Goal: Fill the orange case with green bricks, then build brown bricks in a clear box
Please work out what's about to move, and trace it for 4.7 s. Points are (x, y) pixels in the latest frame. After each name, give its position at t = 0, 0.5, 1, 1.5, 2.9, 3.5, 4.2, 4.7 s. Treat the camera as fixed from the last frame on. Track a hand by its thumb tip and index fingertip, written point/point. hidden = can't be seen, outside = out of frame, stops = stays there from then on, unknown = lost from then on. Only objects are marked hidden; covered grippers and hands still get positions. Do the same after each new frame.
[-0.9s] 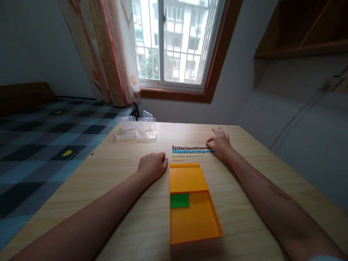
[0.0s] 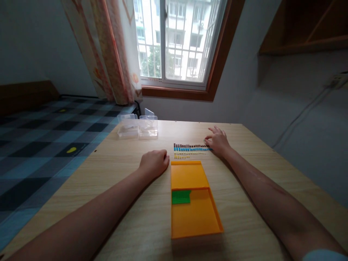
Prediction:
small green brick: hidden (201, 201) (197, 202) (197, 201) (192, 194) stops
right hand: (206, 139)/(205, 140) (202, 197)/(203, 204) (200, 203)/(200, 207) (201, 200)/(201, 203) (199, 198)/(198, 202) stops

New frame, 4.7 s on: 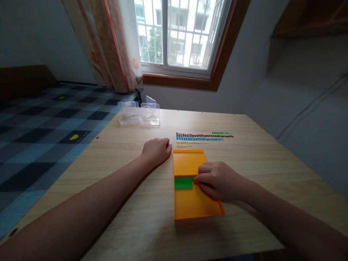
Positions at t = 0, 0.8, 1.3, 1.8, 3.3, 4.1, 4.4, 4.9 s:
right hand: (199, 183)/(199, 188) (220, 128)/(219, 128) (215, 133)/(214, 133) (213, 132)/(213, 132) (204, 204)/(206, 208) (206, 184)/(198, 189) (202, 188)/(203, 192) (200, 184)/(198, 188)

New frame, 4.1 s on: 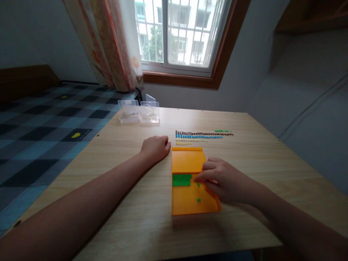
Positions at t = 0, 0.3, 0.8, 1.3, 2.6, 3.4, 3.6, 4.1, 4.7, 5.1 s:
small green brick: (198, 185) (198, 184) (195, 183) (191, 179) hidden hidden hidden hidden hidden hidden
small green brick: (198, 200) (198, 200) (198, 200) (198, 200) (198, 200) (193, 188) (193, 185) stops
right hand: (204, 182)/(196, 186) (199, 185)/(201, 189) (198, 181)/(195, 185) (197, 181)/(194, 185) (203, 196)/(203, 202) (199, 190)/(198, 195) (199, 187)/(198, 192) (197, 185)/(195, 190) stops

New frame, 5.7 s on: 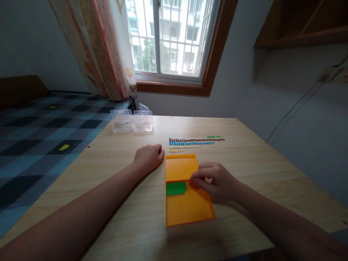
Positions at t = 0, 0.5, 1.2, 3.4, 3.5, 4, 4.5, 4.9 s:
right hand: (195, 179)/(192, 183) (223, 137)/(220, 136) (218, 131)/(218, 131) (215, 135)/(215, 133) (215, 136)/(215, 134) (215, 135)/(215, 134) (217, 129)/(218, 130) (200, 178)/(198, 183)

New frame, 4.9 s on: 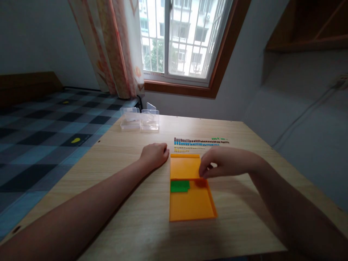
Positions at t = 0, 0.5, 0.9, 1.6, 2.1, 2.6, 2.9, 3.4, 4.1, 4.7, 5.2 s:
small green brick: hidden hidden hidden hidden hidden hidden hidden (194, 197) (190, 193) stops
right hand: (204, 178)/(201, 183) (205, 193)/(196, 201) (224, 130)/(220, 131) (218, 137)/(216, 137) (222, 130)/(220, 131) (197, 198)/(197, 202) (196, 197)/(195, 201) (198, 198)/(197, 204) (195, 194)/(195, 199) stops

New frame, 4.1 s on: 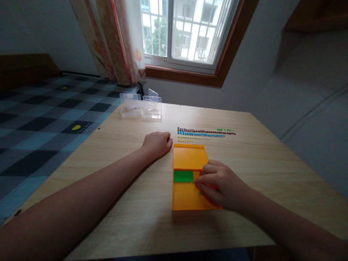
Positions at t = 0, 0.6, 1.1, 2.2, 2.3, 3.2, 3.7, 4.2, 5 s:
small green brick: (201, 193) (201, 193) (201, 193) (198, 190) (198, 190) (193, 181) stops
right hand: (199, 184)/(197, 189) (198, 185)/(197, 191) (197, 185)/(196, 191) (204, 190)/(206, 197) (205, 190)/(204, 196) (199, 185)/(197, 190) (200, 185)/(197, 189) (200, 184)/(196, 187) (200, 185)/(196, 190)

